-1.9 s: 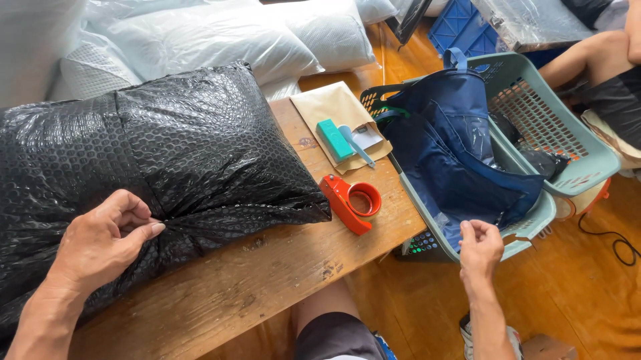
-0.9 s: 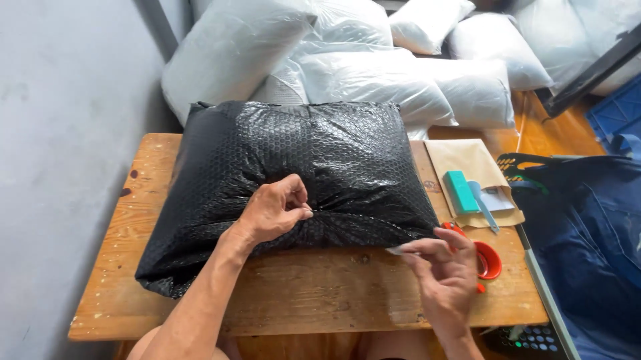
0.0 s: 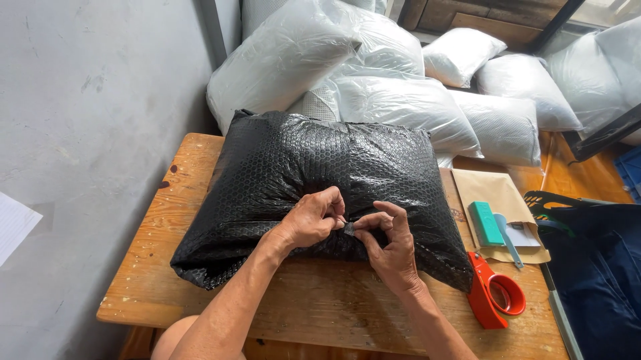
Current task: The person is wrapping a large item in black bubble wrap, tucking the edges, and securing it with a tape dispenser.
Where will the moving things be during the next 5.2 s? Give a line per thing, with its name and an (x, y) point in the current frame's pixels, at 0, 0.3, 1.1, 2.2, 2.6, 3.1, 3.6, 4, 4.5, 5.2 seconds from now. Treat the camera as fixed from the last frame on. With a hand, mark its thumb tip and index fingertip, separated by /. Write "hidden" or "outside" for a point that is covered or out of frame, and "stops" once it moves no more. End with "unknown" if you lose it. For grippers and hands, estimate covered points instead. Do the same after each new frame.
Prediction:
piece of clear tape: (349, 229) (349, 227) (360, 227) (365, 229) (362, 230) (367, 222) (367, 216) (372, 214) stops
left hand: (341, 225)/(340, 217) (341, 225)/(340, 216) (348, 247)/(343, 220) (339, 239)/(337, 218) (336, 237)/(339, 211) (338, 227)/(339, 201) (338, 226)/(331, 212) (343, 229)/(346, 214) (340, 221)/(342, 204) (341, 213)/(341, 206)
right hand: (357, 231)/(375, 202) (354, 232)/(371, 203) (352, 233)/(368, 212) (353, 235)/(355, 234) (351, 233)/(355, 235) (352, 227)/(357, 229) (347, 225)/(362, 224) (347, 225)/(361, 222) (345, 224)/(362, 225) (348, 218)/(369, 222)

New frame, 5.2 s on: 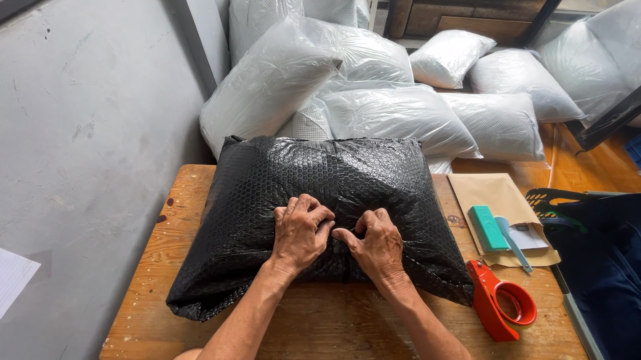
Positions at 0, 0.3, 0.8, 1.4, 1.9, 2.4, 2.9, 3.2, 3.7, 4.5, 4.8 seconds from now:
black bubble-wrapped package: (320, 213) (322, 213) (320, 211) (321, 210) (320, 211) (320, 212) (317, 212) (321, 215) (321, 206) (316, 220) (311, 224)
piece of clear tape: (335, 231) (339, 240) (336, 237) (337, 237) (340, 237) (341, 237) (337, 263) stops
left hand: (331, 227)/(330, 221) (330, 234)/(331, 219) (330, 234)/(330, 218) (331, 246)/(330, 217) (330, 253)/(330, 217) (333, 240)/(329, 221) (252, 205)/(228, 177) (218, 237)/(202, 216) (276, 278)/(212, 258) outside/(280, 351) outside
right hand: (338, 232)/(360, 234) (348, 229)/(362, 232) (342, 235)/(358, 231) (344, 248)/(355, 232) (344, 250)/(355, 233) (346, 235)/(357, 235) (360, 284)/(372, 268) (374, 274)/(382, 241) (395, 246)/(396, 208) (307, 347)/(298, 352) outside

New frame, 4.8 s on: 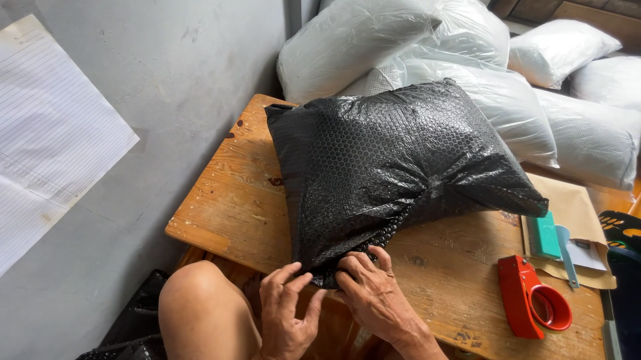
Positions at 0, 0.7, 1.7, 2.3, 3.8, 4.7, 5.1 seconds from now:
black bubble-wrapped package: (386, 168) (387, 166) (390, 165) (386, 162) (371, 163) (378, 164) (373, 161)
left hand: (324, 293)/(310, 276) (319, 273)/(304, 254) (317, 286)/(304, 273) (320, 275)/(316, 268) (298, 265)/(287, 260) (320, 265)/(313, 251) (317, 257)/(305, 255)
right hand: (337, 292)/(337, 282) (338, 291)/(334, 286) (321, 289)/(326, 285) (328, 258)/(329, 251) outside (355, 288)/(343, 257) (343, 259)/(304, 234)

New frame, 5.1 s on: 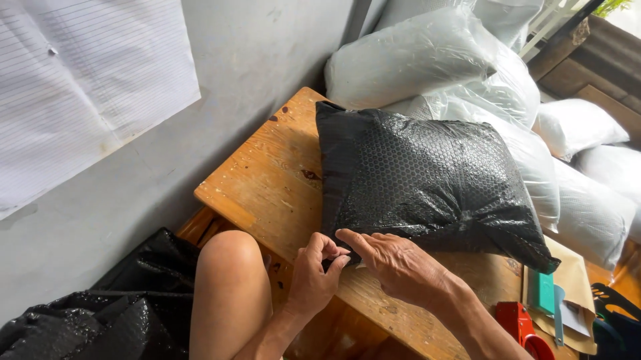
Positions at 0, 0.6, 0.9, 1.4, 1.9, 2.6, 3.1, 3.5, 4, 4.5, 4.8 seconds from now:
black bubble-wrapped package: (426, 182) (428, 182) (430, 181) (433, 183) (438, 183) (446, 187) (445, 186) (445, 184) (439, 185) stops
piece of clear tape: (359, 262) (361, 255) (362, 251) (364, 245) (365, 253) (369, 251) (360, 251) (356, 247) (349, 240) stops
left hand: (345, 259)/(335, 254) (354, 256)/(342, 247) (353, 264)/(345, 247) (358, 257)/(344, 248) (360, 264)/(353, 248) (364, 256)/(362, 251) (351, 252)/(354, 246) (348, 264)/(355, 252) (353, 255)/(346, 250) stops
right hand: (373, 267)/(343, 234) (350, 257)/(333, 237) (355, 254)/(330, 228) (367, 274)/(373, 217) (367, 257)/(374, 215) (369, 257)/(373, 227) (368, 253)/(375, 232) (365, 247)/(369, 226) (354, 240)/(358, 221) (354, 243)/(358, 232) (352, 239)/(358, 223)

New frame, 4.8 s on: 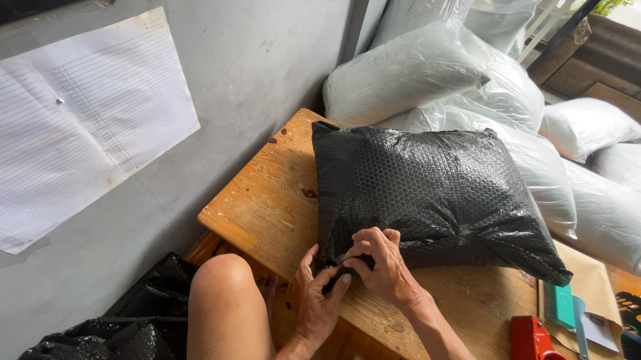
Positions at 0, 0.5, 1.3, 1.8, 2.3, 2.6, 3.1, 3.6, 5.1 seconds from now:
black bubble-wrapped package: (429, 198) (427, 200) (427, 199) (429, 200) (428, 200) (430, 200) (430, 199) (427, 196) (404, 205)
piece of clear tape: (340, 261) (336, 260) (336, 259) (338, 258) (337, 255) (337, 256) (338, 255) (304, 197) (304, 197)
left hand: (350, 279)/(346, 273) (342, 273)/(323, 262) (342, 271)/(318, 252) (341, 254)/(321, 245) (330, 252)/(329, 251) (330, 251)/(332, 254) (332, 253)/(330, 253) (353, 257)/(332, 248) (447, 327)/(465, 297)
right hand: (347, 259)/(352, 243) (345, 259)/(349, 240) (341, 253)/(354, 232) (344, 254)/(356, 233) (340, 249)/(356, 232) (340, 252)/(356, 227) (344, 257)/(355, 234) (370, 253)/(371, 244) (459, 351)/(484, 348)

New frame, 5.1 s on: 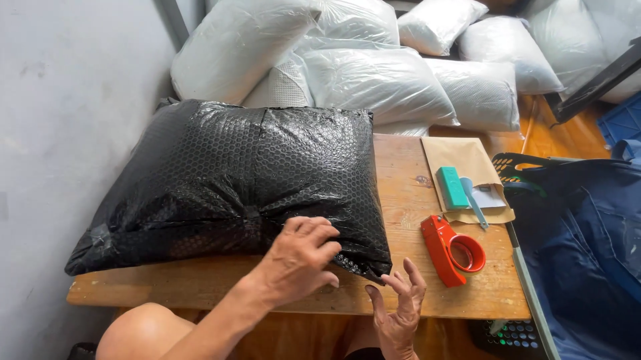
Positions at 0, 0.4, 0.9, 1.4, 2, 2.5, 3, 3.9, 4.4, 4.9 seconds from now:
black bubble-wrapped package: (245, 188) (251, 185) (256, 182) (259, 183) (262, 185) (267, 185) (263, 190) (261, 186) stops
left hand: (335, 282)/(337, 248) (351, 274)/(344, 267) (361, 254)/(364, 247) (368, 250)/(373, 242) (380, 247)/(381, 246) (372, 269)/(383, 247) (357, 276)/(373, 262) (380, 248)/(369, 250) (383, 238)/(381, 235) (383, 241)/(381, 243)
right hand: (365, 291)/(380, 278) (363, 278)/(360, 263) (373, 265)/(364, 265) (383, 273)/(386, 267) (390, 274)/(385, 271) (406, 263)/(394, 258) (383, 329)/(381, 283) (385, 282)/(387, 266) (391, 270)/(395, 263) (381, 264)/(395, 251)

